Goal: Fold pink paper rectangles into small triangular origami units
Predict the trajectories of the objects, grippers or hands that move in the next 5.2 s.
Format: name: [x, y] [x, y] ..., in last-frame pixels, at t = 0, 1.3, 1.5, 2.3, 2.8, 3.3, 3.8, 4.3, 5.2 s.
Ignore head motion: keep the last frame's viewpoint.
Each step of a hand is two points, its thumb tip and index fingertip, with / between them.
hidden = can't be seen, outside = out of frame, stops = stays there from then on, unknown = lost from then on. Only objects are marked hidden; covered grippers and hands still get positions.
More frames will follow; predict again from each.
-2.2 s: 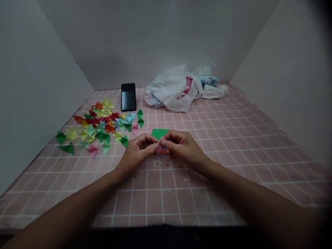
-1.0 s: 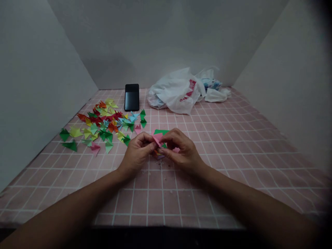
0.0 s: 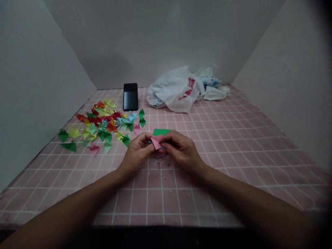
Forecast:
pink origami paper: [157, 142] [159, 149] [159, 147] [159, 149] [160, 149] [158, 149] [158, 147] [159, 149] [160, 150]
right hand: [162, 143]/[158, 144] [160, 146]/[163, 144] [160, 146]/[163, 142] [161, 146]/[164, 145] [163, 147]/[165, 147] [165, 147]/[166, 154] [160, 145]/[162, 145] [161, 143]/[164, 149] [161, 144]/[166, 149]

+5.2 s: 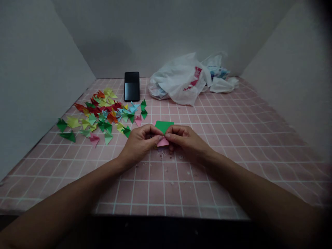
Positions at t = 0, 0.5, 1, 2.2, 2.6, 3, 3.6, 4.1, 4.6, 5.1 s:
left hand: [164, 137]/[163, 137] [163, 137]/[162, 131] [162, 134]/[158, 129] [164, 134]/[158, 132] [162, 133]/[160, 131] [163, 137]/[161, 135] [163, 137]/[162, 133] [161, 137]/[162, 137] [160, 137]/[161, 136] [163, 137]/[162, 134]

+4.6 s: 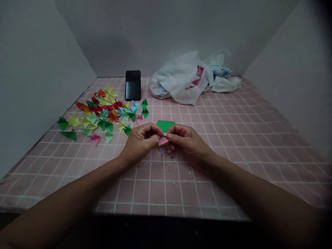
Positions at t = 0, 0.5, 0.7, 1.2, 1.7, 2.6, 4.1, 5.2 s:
left hand: [162, 136]/[163, 136] [164, 137]/[164, 133] [163, 136]/[164, 135] [161, 136]/[164, 135] [163, 134]/[161, 130] [165, 135]/[160, 132] [163, 132]/[157, 128] [163, 133]/[160, 131]

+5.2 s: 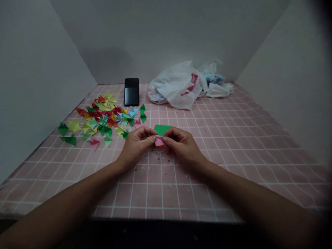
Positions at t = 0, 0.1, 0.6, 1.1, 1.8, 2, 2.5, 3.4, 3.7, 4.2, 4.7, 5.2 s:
left hand: [160, 137]/[157, 135] [159, 138]/[156, 135] [161, 136]/[158, 138] [163, 138]/[161, 138] [158, 133]/[156, 136] [159, 135]/[157, 137] [161, 137]/[157, 138] [163, 140]/[156, 142] [162, 139]/[155, 141] [161, 138]/[155, 140] [163, 140]/[158, 140] [163, 141]/[157, 142]
right hand: [161, 138]/[165, 141] [161, 138]/[165, 142] [162, 139]/[163, 143] [163, 139]/[165, 143] [159, 143]/[153, 141] [158, 143]/[154, 146] [162, 140]/[161, 141] [163, 137]/[166, 140] [162, 136]/[167, 140] [163, 136]/[166, 143] [161, 138]/[165, 140] [163, 137]/[167, 139]

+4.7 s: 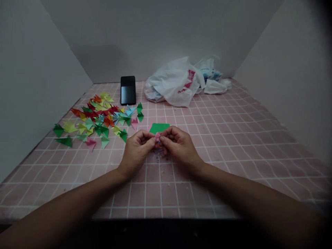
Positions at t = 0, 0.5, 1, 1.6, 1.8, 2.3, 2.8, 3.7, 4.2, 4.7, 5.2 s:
left hand: [161, 138]/[155, 139] [161, 139]/[155, 141] [160, 137]/[153, 140] [161, 138]/[154, 140] [161, 137]/[155, 139] [160, 137]/[154, 140] [159, 136]/[154, 141] [159, 137]/[159, 140] [160, 137]/[160, 137] [155, 134]/[157, 136] [155, 134]/[157, 138]

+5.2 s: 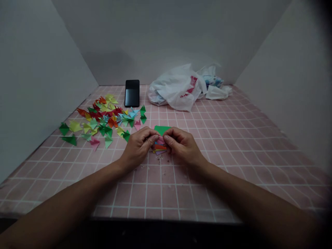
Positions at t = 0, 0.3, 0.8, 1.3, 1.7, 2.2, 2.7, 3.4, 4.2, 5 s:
left hand: [158, 136]/[160, 140] [157, 136]/[157, 134] [159, 139]/[158, 134] [162, 139]/[160, 143] [161, 138]/[159, 143] [159, 136]/[158, 137] [157, 133]/[155, 139] [158, 133]/[156, 141] [163, 140]/[160, 144] [164, 141]/[160, 144]
right hand: [163, 137]/[164, 142] [161, 140]/[162, 145] [155, 145]/[160, 151] [160, 140]/[163, 147] [160, 140]/[165, 149] [161, 138]/[164, 146] [160, 140]/[165, 149] [160, 141]/[163, 147] [161, 136]/[165, 145] [159, 140]/[165, 147]

